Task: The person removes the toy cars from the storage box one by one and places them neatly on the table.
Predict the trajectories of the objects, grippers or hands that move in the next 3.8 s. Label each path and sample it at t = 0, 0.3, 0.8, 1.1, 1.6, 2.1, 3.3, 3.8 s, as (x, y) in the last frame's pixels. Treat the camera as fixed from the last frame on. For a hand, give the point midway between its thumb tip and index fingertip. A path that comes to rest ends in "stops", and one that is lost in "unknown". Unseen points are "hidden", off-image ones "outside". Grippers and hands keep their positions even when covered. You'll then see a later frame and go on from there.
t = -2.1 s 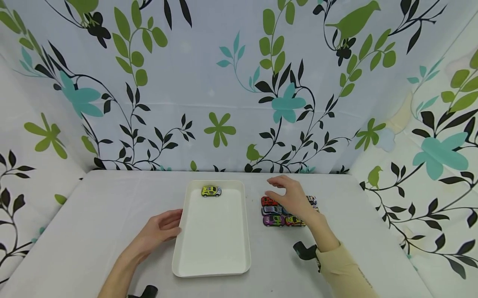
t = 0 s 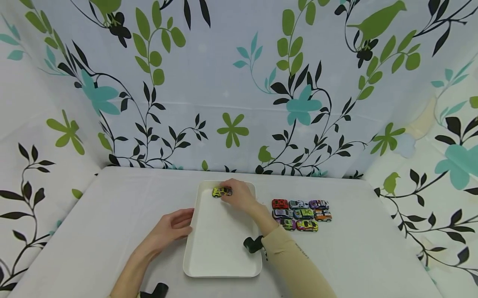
yellow toy car: (222, 192) (222, 194) (223, 196) (223, 196) (225, 191) (239, 194) (284, 210) (305, 215)
right hand: (217, 192) (218, 194) (220, 195) (220, 196) (221, 192) (235, 194) (279, 209) (301, 215)

